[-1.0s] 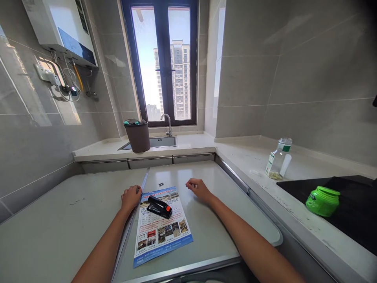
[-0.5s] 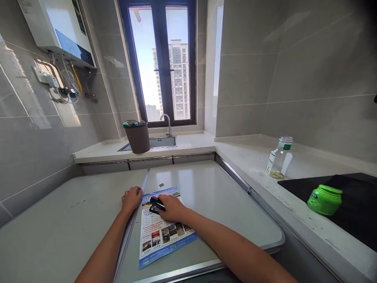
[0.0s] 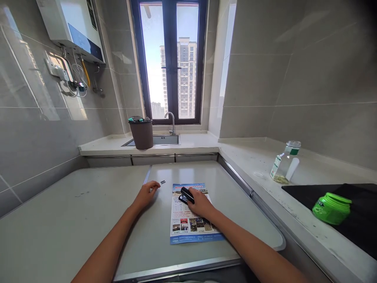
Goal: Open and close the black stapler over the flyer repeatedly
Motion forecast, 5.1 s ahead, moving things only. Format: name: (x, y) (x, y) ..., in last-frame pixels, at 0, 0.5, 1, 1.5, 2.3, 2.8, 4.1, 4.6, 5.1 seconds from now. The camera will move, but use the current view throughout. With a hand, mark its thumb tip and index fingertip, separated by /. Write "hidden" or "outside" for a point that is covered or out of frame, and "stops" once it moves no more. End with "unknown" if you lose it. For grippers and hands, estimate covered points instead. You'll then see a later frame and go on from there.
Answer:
left hand: (158, 186)/(161, 187) (174, 208)/(179, 196) (175, 208)/(180, 199) (174, 208)/(180, 200) (174, 208)/(180, 200) (175, 208)/(180, 200) (174, 208)/(178, 197) (175, 200)/(177, 194) (169, 189)/(173, 194)
right hand: (189, 202)/(187, 195) (190, 198)/(185, 188) (197, 183)/(194, 187) (200, 187)/(196, 193) (201, 189)/(196, 191) (202, 189)/(196, 191) (199, 192)/(201, 195) (190, 201)/(190, 195) (192, 195)/(182, 193)

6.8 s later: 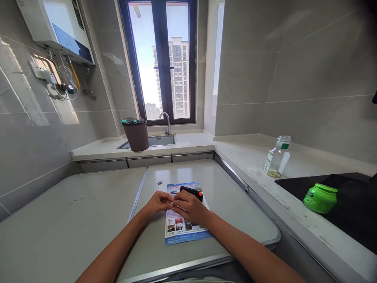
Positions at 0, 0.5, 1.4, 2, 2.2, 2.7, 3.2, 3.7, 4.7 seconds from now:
small strip of staples: (160, 182) (160, 182) (160, 182) (160, 183) (160, 183) (160, 187) (160, 191) (164, 190) (172, 187)
left hand: (174, 208)/(175, 205) (159, 186)/(160, 188) (157, 191)/(157, 193) (160, 190)/(160, 187) (161, 192)/(163, 185) (161, 192)/(163, 193) (161, 192)/(163, 193) (164, 192)/(168, 188) (171, 189)/(174, 187)
right hand: (174, 209)/(172, 207) (202, 182)/(201, 184) (207, 181)/(206, 175) (205, 182)/(204, 182) (205, 182)/(203, 182) (205, 182)/(203, 182) (205, 182)/(204, 183) (205, 182)/(203, 182) (187, 196)/(184, 190)

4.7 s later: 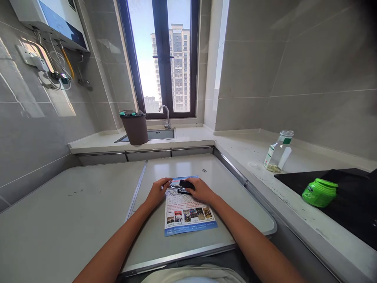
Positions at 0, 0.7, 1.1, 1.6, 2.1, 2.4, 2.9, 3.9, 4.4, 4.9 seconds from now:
black stapler with orange button: (187, 186) (186, 186) (186, 187) (185, 187) (186, 188) (185, 188) (186, 189) (186, 188) (186, 188) (185, 195)
left hand: (170, 182)/(173, 180) (174, 187)/(177, 185) (174, 187)/(177, 186) (176, 189)/(178, 189) (176, 189)/(179, 187) (176, 190)/(179, 188) (176, 190)/(180, 189) (176, 191)/(178, 189) (172, 191)/(174, 191) (179, 199)/(179, 193)
right hand: (186, 190)/(183, 183) (186, 190)/(183, 183) (186, 190)/(184, 183) (186, 190)/(183, 184) (186, 191)/(183, 185) (186, 191)/(183, 185) (187, 192)/(183, 185) (186, 192)/(183, 185) (186, 192)/(183, 185) (183, 200)/(179, 191)

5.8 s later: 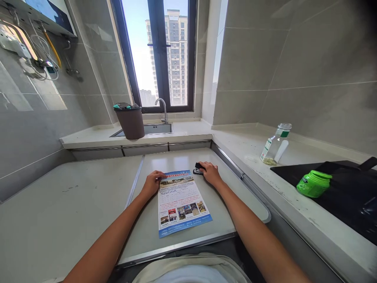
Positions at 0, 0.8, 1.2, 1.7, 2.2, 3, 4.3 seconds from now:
black stapler with orange button: (199, 168) (195, 173) (195, 173) (194, 173) (194, 173) (198, 172) (208, 182)
blue and white printed flyer: (181, 200) (180, 198) (179, 199) (179, 199) (180, 199) (179, 199) (212, 195)
right hand: (201, 168)/(197, 163) (196, 174)/(188, 168) (197, 174)/(188, 169) (197, 174)/(187, 168) (197, 174)/(187, 169) (197, 177)/(188, 172) (209, 186)/(203, 177)

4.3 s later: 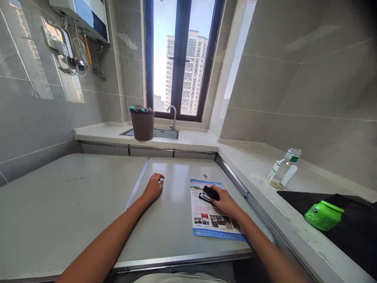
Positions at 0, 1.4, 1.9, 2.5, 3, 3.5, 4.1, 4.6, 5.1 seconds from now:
black stapler with orange button: (211, 195) (218, 197) (218, 197) (218, 197) (216, 196) (165, 195) (154, 196) stops
blue and white printed flyer: (214, 209) (218, 208) (218, 208) (218, 208) (215, 209) (164, 208) (150, 211) stops
left hand: (162, 181)/(164, 180) (160, 180)/(161, 182) (143, 177)/(143, 175) (140, 178)/(135, 176) (140, 178)/(135, 176) (137, 176)/(136, 176) (136, 177)/(136, 175) (138, 175)/(137, 176) (139, 175)/(137, 176)
right hand: (212, 199)/(207, 189) (207, 185)/(206, 182) (209, 183)/(207, 180) (214, 180)/(212, 179) (205, 184)/(202, 179) (164, 182)/(162, 176) (154, 183)/(154, 173) (176, 172)/(173, 177) (220, 175)/(219, 181)

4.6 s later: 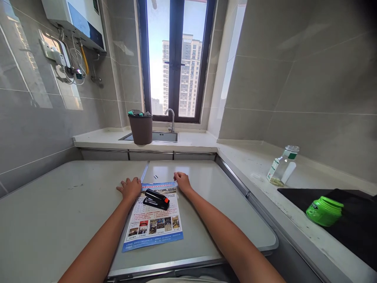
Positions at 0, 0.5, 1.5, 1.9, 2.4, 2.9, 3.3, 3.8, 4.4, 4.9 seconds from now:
black stapler with orange button: (156, 200) (156, 200) (156, 200) (156, 200) (156, 200) (155, 198) (182, 194) (189, 192) (187, 195) (187, 197)
blue and white printed flyer: (155, 215) (155, 215) (155, 215) (155, 215) (155, 215) (156, 215) (184, 207) (190, 204) (189, 207) (188, 209)
left hand: (138, 180)/(138, 180) (140, 180)/(138, 181) (141, 181)/(137, 181) (141, 181)/(137, 181) (141, 181)/(137, 181) (141, 181)/(137, 181) (141, 182)/(137, 182) (167, 187)/(171, 184) (176, 205)/(178, 198) (174, 205)/(175, 201)
right hand: (176, 174)/(173, 179) (221, 176)/(220, 182) (215, 179)/(217, 184) (214, 179)/(216, 185) (184, 187)/(182, 184) (157, 205)/(157, 198) (183, 200)/(181, 193) (189, 196)/(190, 193) (188, 200)/(186, 191) (195, 196)/(195, 193)

